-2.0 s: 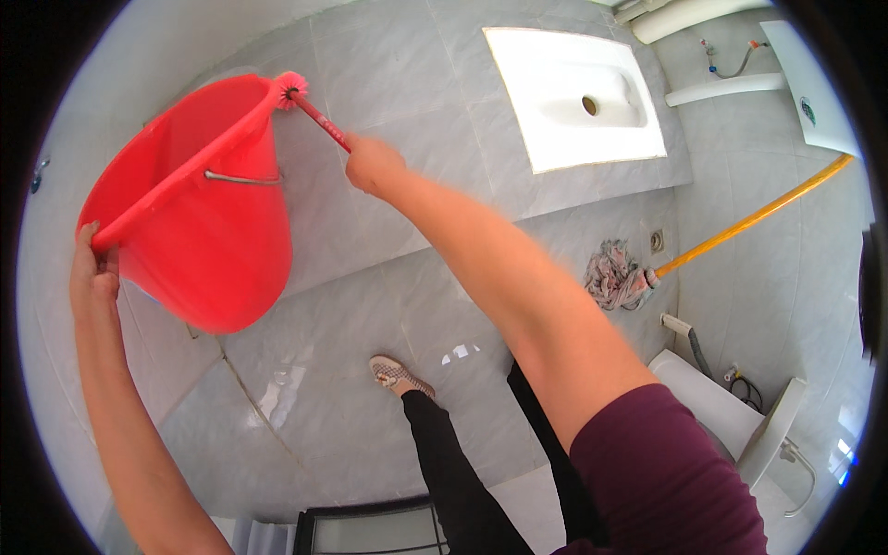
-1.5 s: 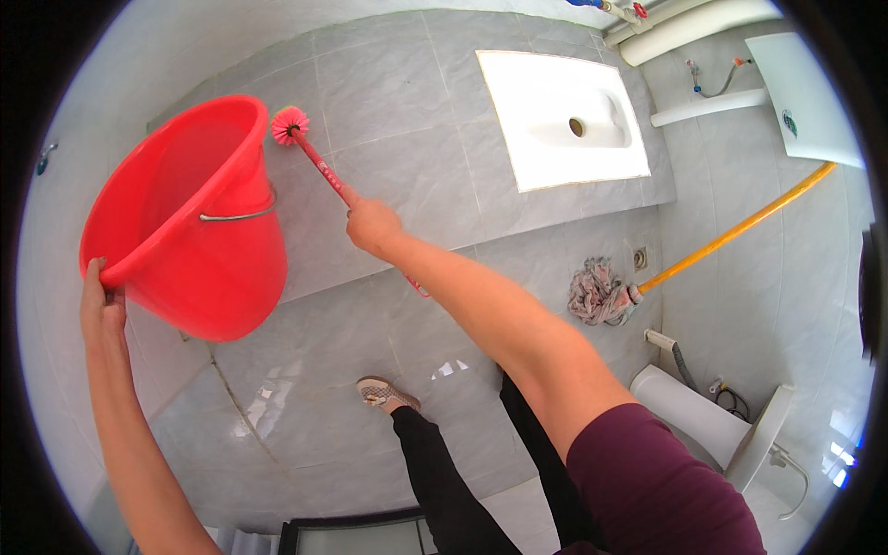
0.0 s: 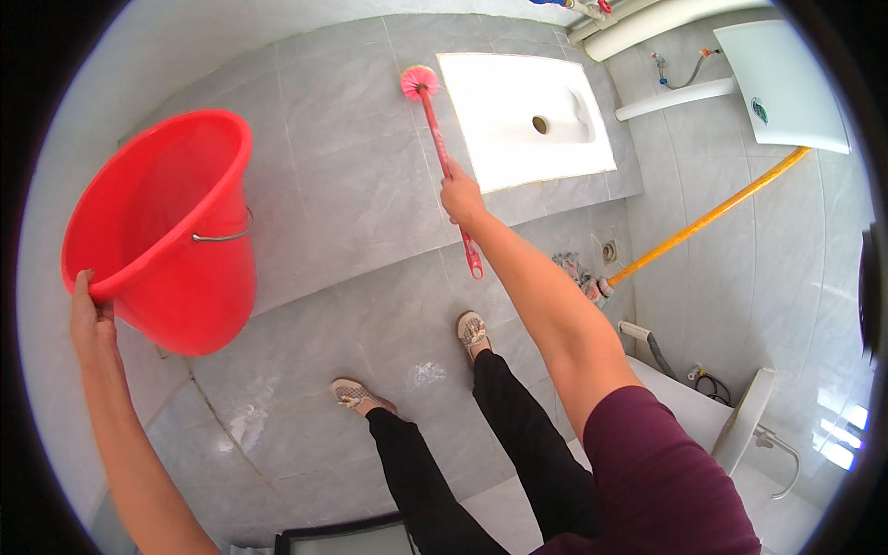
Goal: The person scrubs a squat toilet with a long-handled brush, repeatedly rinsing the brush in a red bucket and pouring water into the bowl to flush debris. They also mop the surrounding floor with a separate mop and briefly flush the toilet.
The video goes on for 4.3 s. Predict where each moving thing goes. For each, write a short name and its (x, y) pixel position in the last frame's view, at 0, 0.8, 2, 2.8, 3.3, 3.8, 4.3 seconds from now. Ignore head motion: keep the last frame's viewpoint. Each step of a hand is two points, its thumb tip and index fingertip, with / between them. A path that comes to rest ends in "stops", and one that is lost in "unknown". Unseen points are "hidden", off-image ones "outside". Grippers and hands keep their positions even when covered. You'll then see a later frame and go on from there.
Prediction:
red plastic bucket: (164, 233) (175, 219) (170, 240) (175, 260) (180, 289) (190, 317) (182, 314)
long-handled red toilet brush: (445, 164) (383, 249) (403, 267) (489, 260) (492, 269) (481, 257) (429, 258)
left hand: (84, 268)/(91, 268) (95, 231)/(100, 234) (96, 298)/(102, 297) (116, 341)/(121, 341) (149, 382)/(152, 382) (217, 416)/(212, 409) (203, 416)/(201, 409)
right hand: (444, 183)/(442, 163) (396, 272)/(388, 243) (422, 294)/(413, 264) (498, 286)/(496, 259) (499, 298)/(500, 269) (506, 305)/(502, 274) (465, 299)/(450, 269)

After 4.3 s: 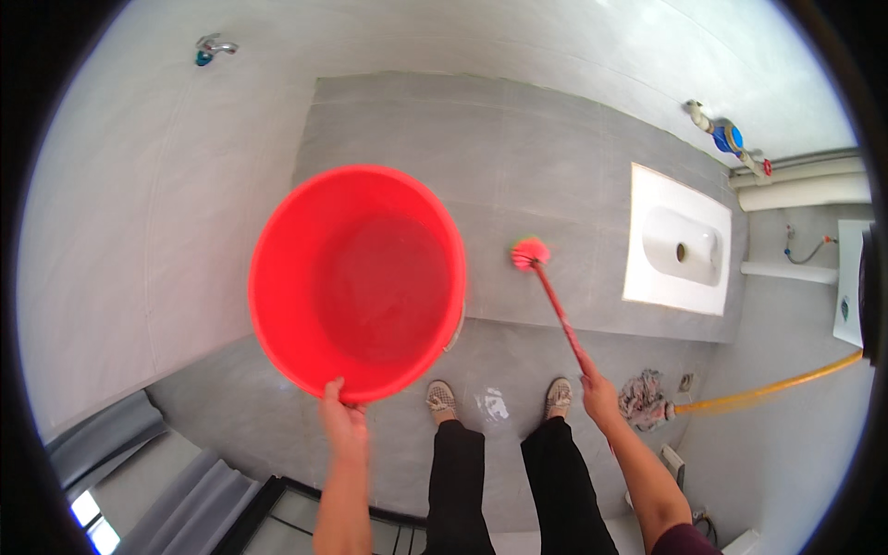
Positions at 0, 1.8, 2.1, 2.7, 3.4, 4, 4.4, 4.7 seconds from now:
red plastic bucket: (358, 284) (383, 202) (384, 205) (408, 198) (396, 200) (382, 203) (346, 228) (342, 273)
long-handled red toilet brush: (572, 337) (550, 342) (546, 341) (548, 341) (576, 358) (597, 374) (635, 400) (626, 397)
left hand: (338, 377)/(333, 368) (302, 171)/(300, 173) (310, 164)/(312, 168) (360, 140)/(359, 144) (340, 160)/(332, 160) (291, 201)/(289, 203) (263, 280)/(261, 274) (300, 344)/(295, 339)
right hand: (583, 380)/(583, 352) (550, 358)/(553, 337) (547, 358)/(550, 335) (549, 359)/(549, 338) (576, 381)/(580, 361) (598, 406)/(603, 389) (628, 420)/(635, 405) (619, 416)/(627, 401)

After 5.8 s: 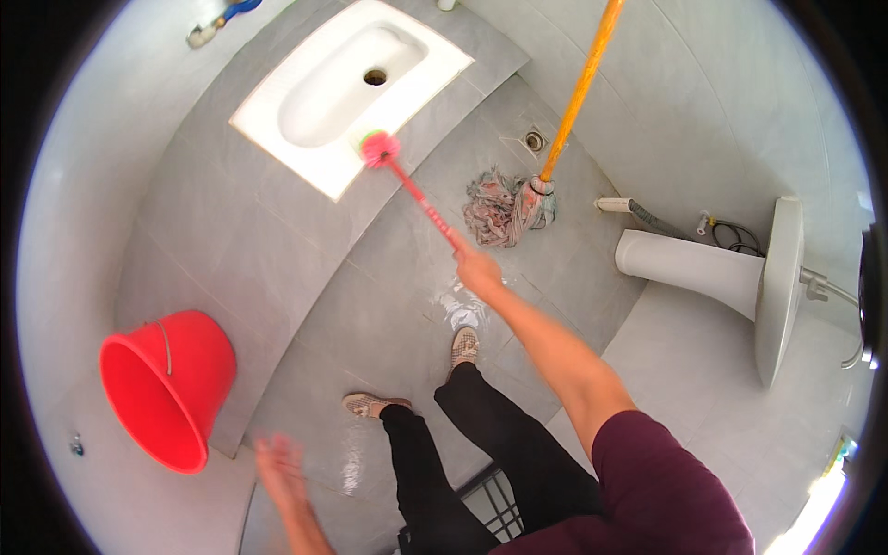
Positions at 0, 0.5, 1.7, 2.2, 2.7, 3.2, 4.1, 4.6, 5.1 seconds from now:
long-handled red toilet brush: (444, 228) (491, 182) (539, 128) (491, 141) (448, 79) (406, 79) (417, 71) (407, 66) (466, 67)
left hand: (256, 448)/(259, 438) (526, 367)/(521, 340) (483, 279)/(489, 255) (496, 285)/(499, 263) (497, 260)/(498, 239) (483, 233)/(484, 215) (481, 231)/(484, 213) (482, 233)/(486, 214) (494, 243)/(495, 224)
right hand: (452, 255)/(447, 230) (492, 207)/(491, 187) (542, 141)/(546, 133) (507, 167)/(507, 145) (452, 84)/(451, 76) (412, 76)/(409, 79) (419, 66)/(417, 63) (413, 63)/(414, 63) (466, 74)/(466, 73)

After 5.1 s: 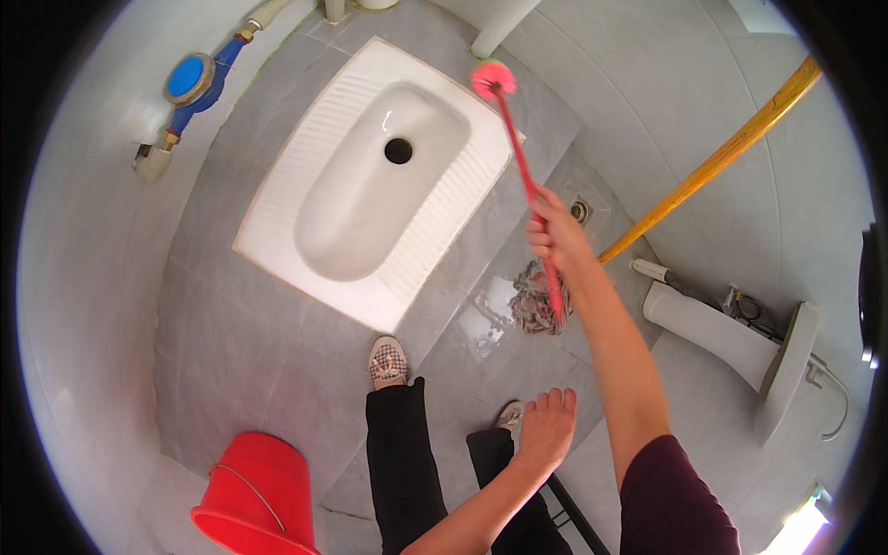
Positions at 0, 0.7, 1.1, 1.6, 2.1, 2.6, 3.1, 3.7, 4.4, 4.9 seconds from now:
long-handled red toilet brush: (530, 186) (470, 179) (504, 233) (540, 196) (550, 173) (509, 122) (493, 147) (455, 204) (422, 260) (476, 216)
left hand: (564, 416)/(565, 396) (561, 420)/(565, 403) (562, 414)/(565, 393) (560, 408)/(562, 388) (562, 397)/(563, 377) (562, 393)/(564, 372) (563, 396)/(565, 377) (561, 398)/(561, 379) (559, 416)/(560, 397) (563, 418)/(564, 398)
right hand: (534, 204)/(528, 190) (482, 195)/(476, 178) (519, 252)/(510, 236) (550, 207)/(541, 196) (556, 185)/(548, 172) (511, 132)/(506, 119) (504, 161)/(502, 146) (467, 201)/(461, 200) (430, 269)/(424, 258) (489, 220)/(473, 212)

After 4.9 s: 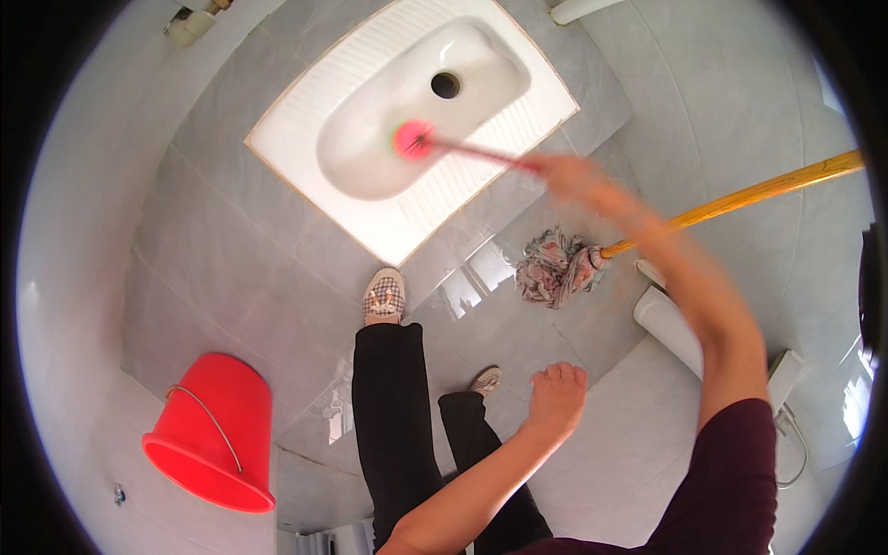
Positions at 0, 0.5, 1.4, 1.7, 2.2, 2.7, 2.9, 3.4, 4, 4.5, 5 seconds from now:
long-handled red toilet brush: (527, 165) (558, 122) (599, 126) (590, 87) (590, 136) (565, 275) (561, 222) (562, 272) (562, 259) (559, 251) (594, 237)
left hand: (564, 394)/(570, 373) (569, 379)/(574, 353) (569, 378)/(574, 352) (569, 377)/(575, 353) (570, 380)/(575, 357) (565, 392)/(568, 370) (562, 403)/(565, 383) (551, 416)/(555, 402) (552, 416)/(557, 399) (561, 403)/(567, 383) (561, 400)/(570, 378)
right hand: (541, 173)/(524, 161) (580, 130)/(552, 119) (613, 132)/(603, 114) (621, 112)/(611, 96) (606, 150)/(601, 134) (588, 322)/(589, 299) (577, 281)/(579, 257) (574, 308)/(579, 283) (575, 311)/(577, 288) (566, 284)/(565, 274) (604, 259)/(601, 235)

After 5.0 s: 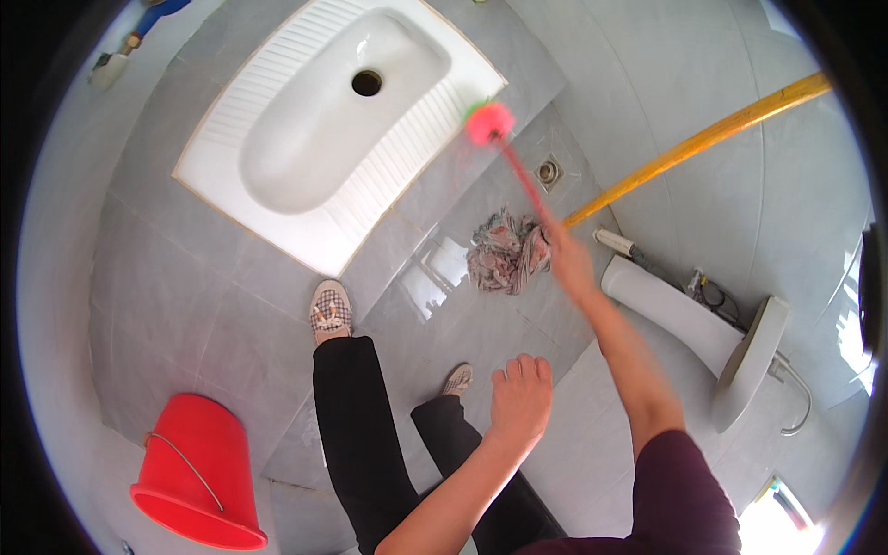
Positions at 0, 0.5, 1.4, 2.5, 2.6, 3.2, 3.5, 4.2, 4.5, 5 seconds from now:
long-handled red toilet brush: (541, 212) (550, 214) (491, 111) (498, 85) (493, 83) (514, 99) (509, 92) (494, 81) (486, 82) (518, 99)
left hand: (530, 391)/(535, 366) (531, 401)/(536, 378) (533, 340)/(531, 319) (528, 299)/(517, 272) (527, 299)/(516, 272) (527, 302)/(515, 275) (524, 297)/(513, 272) (527, 300)/(515, 274) (527, 294)/(517, 270) (525, 294)/(512, 268)
right hand: (555, 234)/(548, 208) (548, 224)/(543, 202) (455, 71)/(458, 81) (472, 67)/(482, 73) (466, 63)/(474, 67) (492, 71)/(502, 81) (485, 69)/(492, 75) (467, 58)/(471, 64) (461, 58)/(455, 60) (493, 73)/(487, 77)

